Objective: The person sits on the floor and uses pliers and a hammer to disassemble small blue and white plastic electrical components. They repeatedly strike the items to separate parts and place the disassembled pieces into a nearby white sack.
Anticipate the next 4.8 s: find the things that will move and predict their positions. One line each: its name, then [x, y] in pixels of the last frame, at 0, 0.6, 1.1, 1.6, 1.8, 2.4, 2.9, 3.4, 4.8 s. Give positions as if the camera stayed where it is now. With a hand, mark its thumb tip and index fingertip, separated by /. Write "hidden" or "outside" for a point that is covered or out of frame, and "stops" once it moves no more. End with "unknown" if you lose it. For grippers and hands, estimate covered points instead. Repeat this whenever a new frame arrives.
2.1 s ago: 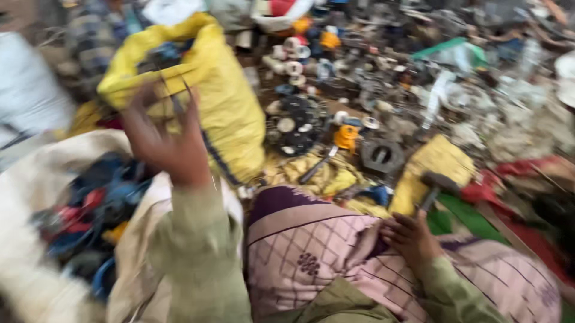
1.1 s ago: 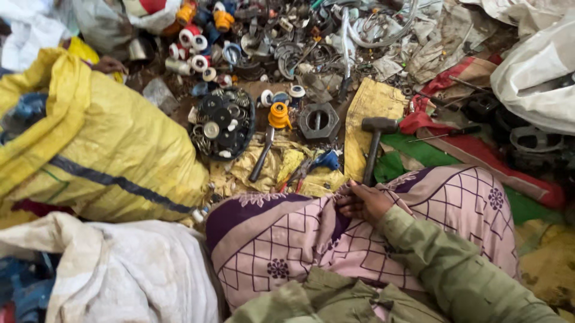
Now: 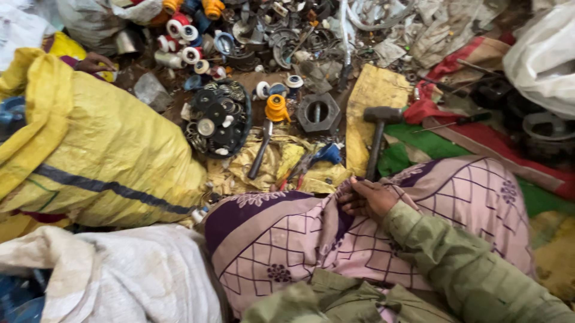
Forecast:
red-handled pliers: [301, 168] [301, 168] [305, 160] [213, 137] [204, 138] [233, 138] [239, 134] [261, 187] [269, 166]
blue regulator housing: [329, 153] [329, 153] [329, 153] [329, 153] [329, 153] [337, 157] [336, 136] [322, 157] [352, 124]
left hand: [206, 245]/[240, 177] [275, 154]/[269, 153] [306, 173]/[294, 173] [225, 153]/[227, 145] [216, 154]/[216, 141] [246, 142]/[244, 131] [238, 155]/[246, 146] [247, 198]/[257, 179] [271, 169]/[272, 159]
right hand: [356, 175]/[346, 185] [421, 140]/[393, 145] [395, 152]/[383, 159] [346, 253]/[335, 236] [367, 180]/[364, 182] [343, 159]/[356, 164] [365, 133]/[359, 130] [366, 125]/[356, 132] [376, 126]/[355, 122]

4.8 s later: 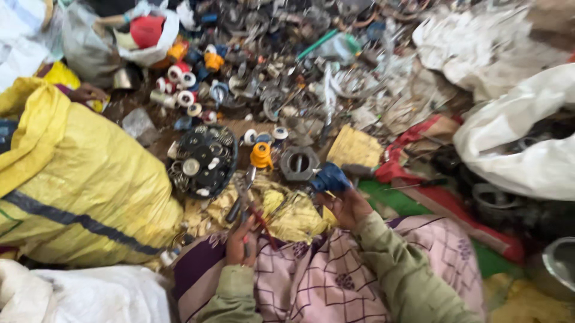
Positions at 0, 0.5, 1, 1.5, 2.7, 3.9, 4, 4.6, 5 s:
red-handled pliers: [249, 214] [237, 214] [235, 215] [288, 240] [336, 253] [305, 254] [287, 242] [285, 207] [290, 209]
blue regulator housing: [330, 179] [352, 190] [334, 192] [351, 193] [351, 200] [314, 199] [288, 197] [279, 183] [281, 185]
metal hammer: [357, 173] [357, 173] [357, 173] [357, 173] [357, 173] [357, 173] [357, 173] [357, 186] [360, 187]
left hand: [250, 216]/[252, 206] [218, 250]/[234, 227] [237, 248]/[236, 236] [276, 266]/[290, 245] [327, 271]/[352, 263] [316, 271]/[318, 274] [302, 254]/[302, 260] [310, 212]/[305, 216] [317, 218]/[311, 223]
right hand: [351, 183]/[333, 177] [380, 173]/[338, 176] [355, 176]/[333, 171] [385, 173]/[349, 169] [391, 181]/[355, 176] [353, 182]/[334, 185] [351, 185]/[341, 188] [344, 200]/[353, 203] [347, 214]/[365, 207]

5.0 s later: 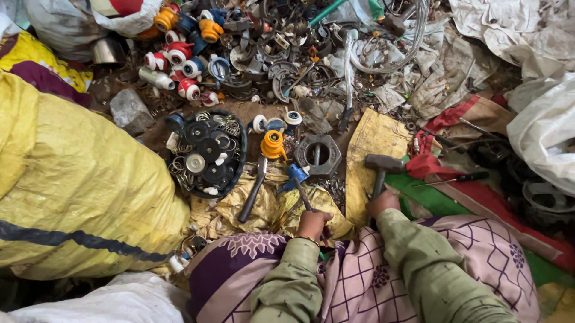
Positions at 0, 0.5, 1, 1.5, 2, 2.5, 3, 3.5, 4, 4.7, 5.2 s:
red-handled pliers: [305, 200] [303, 200] [304, 200] [303, 200] [312, 198] [303, 258] outside outside outside [320, 225] [320, 236]
blue regulator housing: [296, 175] [296, 174] [298, 175] [294, 175] [303, 148] [289, 152] [291, 215] [255, 188] outside hidden hidden
metal hammer: [381, 174] [381, 169] [344, 145] [355, 154] [396, 145] [399, 173] [383, 185] [382, 186] [381, 191] [383, 186] [378, 168]
left hand: [335, 210]/[329, 215] [331, 209]/[329, 214] [335, 211]/[329, 218] [334, 206]/[329, 216] [335, 210]/[327, 199] [323, 255]/[317, 226] outside/[307, 280] [291, 311]/[289, 266] [8, 141]/[25, 130] [319, 234]/[315, 219] [301, 186]/[295, 183]
right hand: [363, 201]/[383, 192] [369, 187]/[371, 185] [338, 179]/[349, 165] [358, 189]/[366, 183] [377, 180]/[377, 177] [376, 179]/[374, 185] [367, 189]/[368, 195] [370, 186]/[368, 185] [367, 188]/[364, 179] [376, 193]/[384, 190] [368, 172]/[365, 170]

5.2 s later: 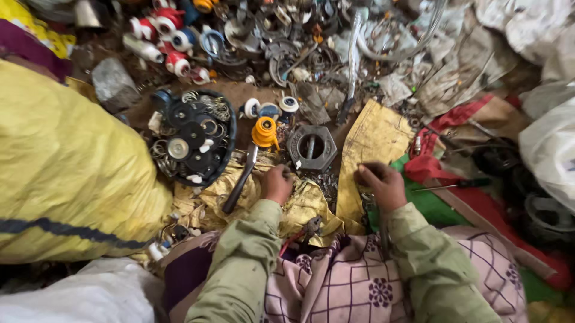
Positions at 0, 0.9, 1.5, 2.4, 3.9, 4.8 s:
small white plastic pieces: hidden [338, 181] [347, 186] [348, 187] [367, 178] [400, 189]
left hand: [294, 176]/[289, 171] [331, 185]/[334, 183] [342, 186]/[341, 183] [340, 183]/[342, 185] [305, 162]/[303, 159] [357, 240]/[360, 231]
right hand: [365, 167]/[362, 164] [356, 187]/[351, 178] [357, 192]/[353, 187] [357, 191]/[355, 187] [381, 177]/[375, 176] [413, 169]/[401, 173]

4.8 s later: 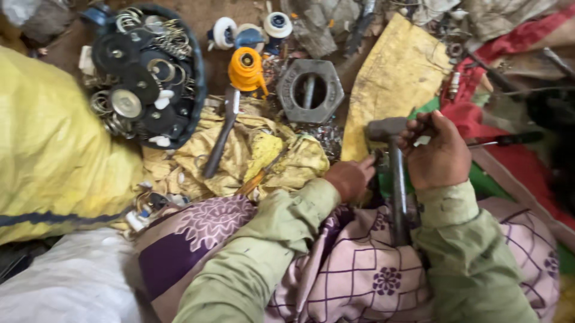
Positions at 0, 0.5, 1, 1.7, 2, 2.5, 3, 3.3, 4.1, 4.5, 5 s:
small white plastic pieces: [421, 140] [413, 146] [385, 152] [380, 156] [380, 156] [379, 156] [379, 156] [379, 156] [380, 156] [382, 156] [375, 154]
left hand: [360, 188]/[364, 177] [360, 146]/[357, 142] [273, 104]/[270, 101] [276, 121]/[273, 118] [294, 130]/[283, 123] [259, 104]/[252, 102] [269, 135]/[256, 128] [261, 129]/[251, 126] [262, 127]/[258, 125] [262, 119]/[263, 123] [350, 139]/[347, 130]
right hand: [442, 115]/[425, 119] [426, 120]/[410, 121] [393, 126]/[376, 129] [385, 132]/[371, 134] [385, 131]/[371, 133] [384, 131]/[371, 134] [384, 132]/[371, 135] [383, 132]/[370, 135] [385, 133]/[371, 135] [387, 133]/[375, 134] [399, 124]/[373, 133]

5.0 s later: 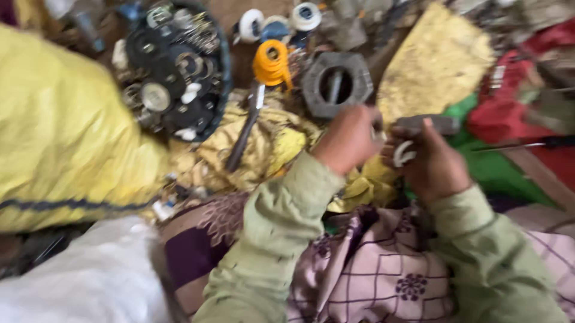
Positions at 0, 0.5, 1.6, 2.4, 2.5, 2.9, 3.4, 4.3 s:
small white plastic pieces: [403, 153] [414, 142] [405, 149] [405, 146] [407, 145] [405, 144] [410, 143] [414, 140]
left hand: [377, 137]/[374, 127] [324, 102]/[314, 96] [199, 146]/[193, 141] [216, 148]/[210, 146] [224, 149]/[215, 150] [202, 138]/[201, 136] [160, 105]/[160, 102] [177, 167]/[166, 171]
right hand: [431, 122]/[401, 131] [415, 114]/[405, 122] [407, 123]/[396, 127] [408, 121]/[394, 125] [410, 119]/[395, 123] [408, 120]/[394, 124] [404, 144]/[394, 129] [416, 116]/[402, 120]

